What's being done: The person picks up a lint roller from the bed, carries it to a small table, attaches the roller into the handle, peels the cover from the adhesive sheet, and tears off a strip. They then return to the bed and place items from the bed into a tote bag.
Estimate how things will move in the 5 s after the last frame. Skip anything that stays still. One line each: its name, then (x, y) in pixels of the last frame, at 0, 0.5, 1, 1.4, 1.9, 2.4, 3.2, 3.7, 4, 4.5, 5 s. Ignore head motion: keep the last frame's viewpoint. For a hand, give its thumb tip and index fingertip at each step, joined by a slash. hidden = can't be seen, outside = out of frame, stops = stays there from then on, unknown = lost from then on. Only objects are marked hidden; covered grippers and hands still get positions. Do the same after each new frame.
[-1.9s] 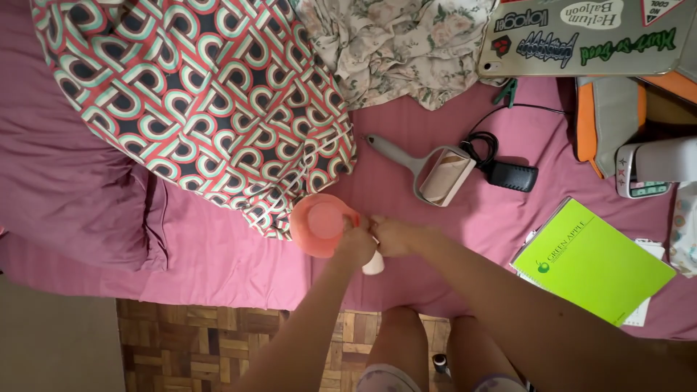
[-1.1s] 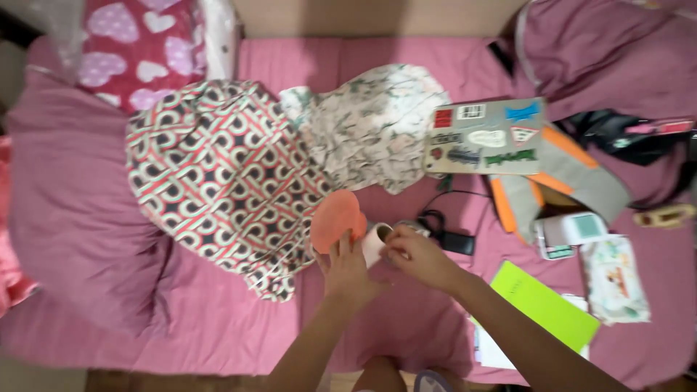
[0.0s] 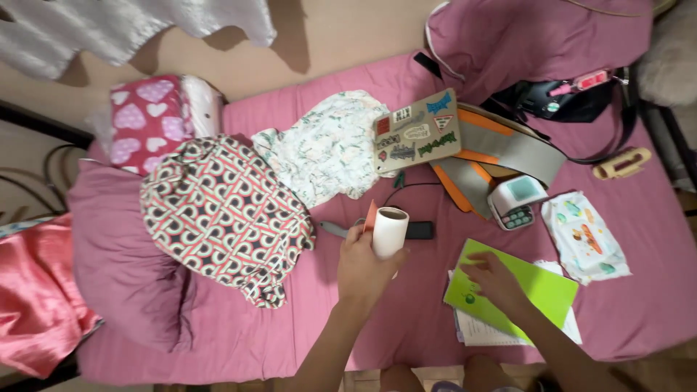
orange plastic bowl: (370, 216) (353, 215) (343, 227) (325, 224) (327, 219) hidden hidden outside outside outside outside
white lint roller refill: (389, 232) (369, 232) (356, 243) (334, 238) (337, 233) (351, 193) (391, 291) outside outside outside outside
grey lint roller handle: (337, 230) (337, 230) (337, 230) (337, 230) (363, 236) (399, 258) (399, 362) outside outside hidden hidden
used cardboard roller core: (370, 240) (370, 240) (370, 240) (370, 240) (395, 228) (440, 241) (454, 299) outside outside hidden hidden
translucent white roller cover: (380, 243) (380, 243) (380, 243) (380, 243) (406, 232) (458, 241) (472, 296) outside outside outside outside
left hand: (405, 252)/(380, 236) (378, 255)/(356, 233) (360, 264)/(341, 244) (336, 256)/(324, 234) (341, 250)/(325, 229) (361, 212)/(337, 191) (396, 305)/(396, 276) outside outside outside unknown
right hand: (463, 265)/(469, 257) (430, 261)/(437, 251) (375, 272)/(382, 245) (368, 255)/(367, 245) (391, 246)/(387, 239) (456, 251)/(468, 240) (498, 305)/(490, 286) outside outside outside outside

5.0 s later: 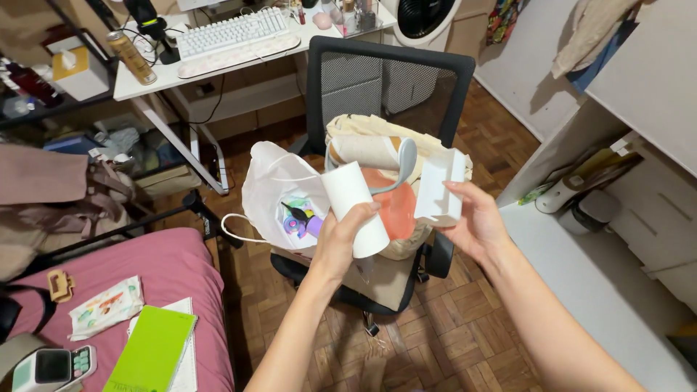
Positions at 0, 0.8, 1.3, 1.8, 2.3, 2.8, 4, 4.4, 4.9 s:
orange plastic bowl: (390, 205) hidden hidden outside outside outside (696, 208) (688, 204) (666, 186)
white lint roller refill: (356, 209) (606, 176) outside outside outside outside outside outside outside
grey lint roller handle: (389, 187) (624, 176) outside outside outside outside outside outside (688, 224)
used cardboard roller core: (366, 150) (638, 134) outside outside outside outside outside outside outside
translucent white roller cover: (440, 186) (613, 203) outside outside outside outside outside outside outside
left hand: (370, 204)/(383, 199) (599, 184)/(590, 187) outside/(674, 185) outside/(685, 185) outside outside outside outside/(690, 233) (669, 262)/(658, 223)
right hand: (452, 182)/(429, 174) (624, 187)/(599, 178) outside/(689, 161) outside outside outside outside outside (689, 284)/outside

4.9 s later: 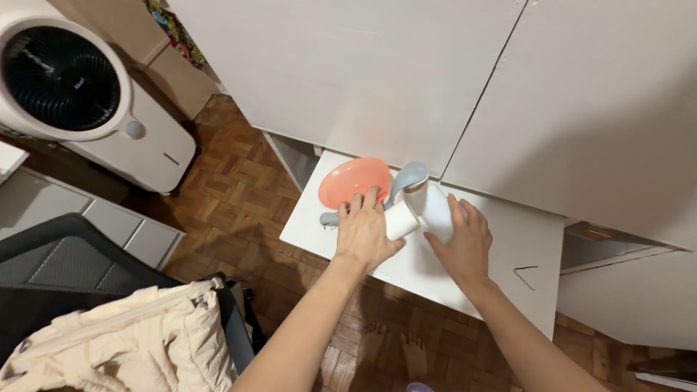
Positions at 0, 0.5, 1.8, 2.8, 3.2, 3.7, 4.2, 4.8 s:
white lint roller refill: (399, 221) (385, 233) (413, 228) (405, 236) stops
grey lint roller handle: (391, 197) (385, 212) (478, 191) (437, 184) (440, 201) (441, 203) (437, 207) (409, 205)
used cardboard roller core: (417, 197) hidden (514, 181) (483, 167) (478, 172) (466, 161) (488, 181) (485, 142)
translucent white roller cover: (437, 212) (422, 193) (448, 215) stops
left hand: (400, 244)/(375, 210) (386, 256)/(374, 216) (423, 251)/(394, 227) (439, 205)/(443, 176) (452, 219)/(439, 200) (436, 176)/(443, 200) (437, 170)/(446, 187) (428, 179)/(434, 175)
right hand: (429, 235)/(451, 195) (399, 216)/(408, 188) (505, 179)/(521, 169) (482, 160)/(468, 149) (461, 158)/(473, 136) (444, 156)/(462, 157) (457, 155)/(465, 137) (528, 112)/(522, 116)

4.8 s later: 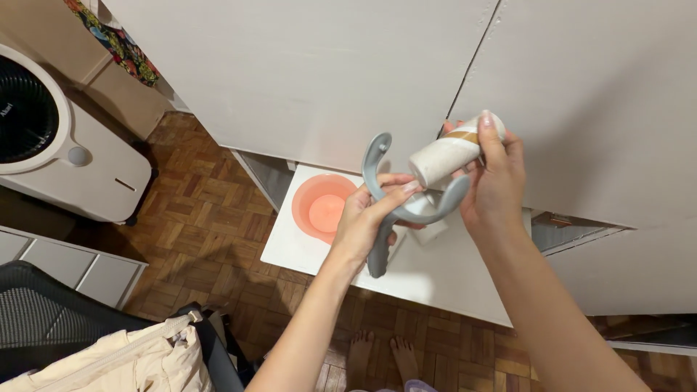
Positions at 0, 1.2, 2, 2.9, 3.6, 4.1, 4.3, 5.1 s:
white lint roller refill: (393, 248) (393, 248) (393, 248) (393, 248) (393, 248) (393, 248) (393, 248) (379, 237)
grey lint roller handle: (390, 215) (392, 235) (399, 244) (360, 236) (415, 260) (424, 262) (417, 282) (357, 263)
used cardboard roller core: (455, 149) (438, 202) (446, 220) (479, 231) (498, 221) stops
round white end cap: (491, 124) (460, 249) (446, 259) stops
round white end cap: (417, 173) hidden hidden (345, 219) (406, 239) (439, 250) (468, 268) (466, 270)
left hand: (406, 189)/(410, 183) (382, 205)/(381, 215) (398, 222)/(395, 225) (354, 216)/(337, 216) (414, 247)/(399, 235) (424, 247)/(407, 241) (419, 269)/(411, 263) (357, 240)/(355, 244)
right hand: (490, 119)/(484, 122) (449, 255)/(468, 236) (461, 209)/(458, 216) (498, 235)/(496, 245) (438, 261)/(435, 233) (438, 271)/(437, 244) (457, 280)/(475, 262) (368, 247)/(398, 215)

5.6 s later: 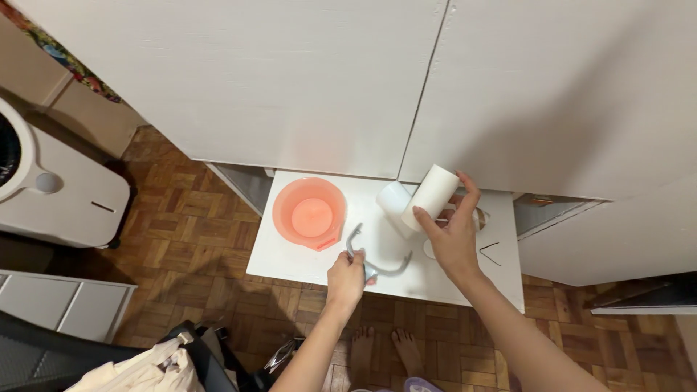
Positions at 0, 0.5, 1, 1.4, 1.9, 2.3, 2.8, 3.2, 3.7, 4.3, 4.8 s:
white lint roller refill: (430, 197) (426, 214) (435, 217) (431, 224) (406, 182) (389, 184) (352, 181) (321, 180) (312, 187) (313, 183) (316, 182)
grey lint roller handle: (372, 270) (373, 245) (378, 244) (356, 252) stops
left hand: (363, 249)/(363, 260) (378, 260)/(351, 234) (381, 261)/(343, 237) (394, 237)/(370, 216) (403, 194)/(410, 188) (366, 181)/(400, 183) (395, 191)/(363, 162) (339, 172)/(343, 156) (320, 172)/(348, 165) stops
right hand: (418, 211)/(461, 172) (409, 225)/(448, 187) (413, 232)/(453, 195) (426, 226)/(456, 203) (431, 184)/(426, 164) (416, 177)/(411, 150) (399, 160)/(397, 145) (403, 149)/(391, 133) (396, 138)/(377, 135) (397, 139)/(382, 136) (394, 136)/(384, 138)

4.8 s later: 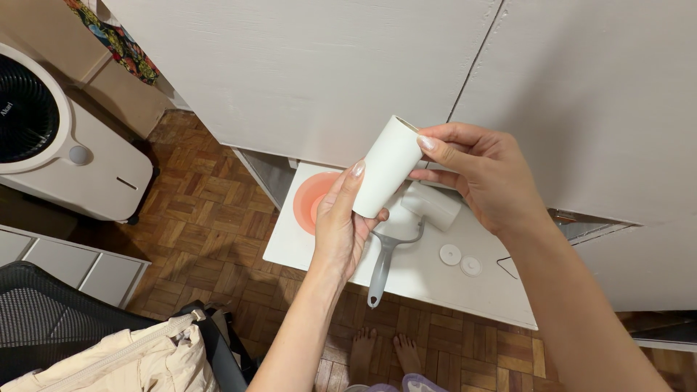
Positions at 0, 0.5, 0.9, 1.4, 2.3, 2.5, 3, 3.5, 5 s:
white lint roller refill: (387, 167) (431, 211) (408, 247) (394, 228) (400, 204) (402, 204) (414, 207) (504, 244) (507, 207)
round white end cap: (450, 255) (450, 255) (450, 255) (450, 255) (450, 255) (450, 255) hidden hidden (473, 191)
round white end cap: (470, 266) (470, 266) (470, 266) (470, 267) (446, 201) (449, 199) (459, 206) (539, 256) (545, 220)
left hand: (353, 167)/(377, 160) (408, 212)/(409, 205) (426, 269)/(405, 247) (421, 228)/(409, 233) (426, 192)/(428, 188) (424, 192)/(431, 189) (437, 195)/(450, 199) (447, 279)/(455, 254) (479, 184)/(476, 178)
right hand: (428, 139)/(417, 140) (434, 192)/(452, 177) (430, 232)/(428, 222) (459, 269)/(479, 261) (444, 218)/(453, 184) (447, 206)/(453, 177) (440, 216)/(463, 178) (547, 248)/(544, 242) (553, 209)/(530, 207)

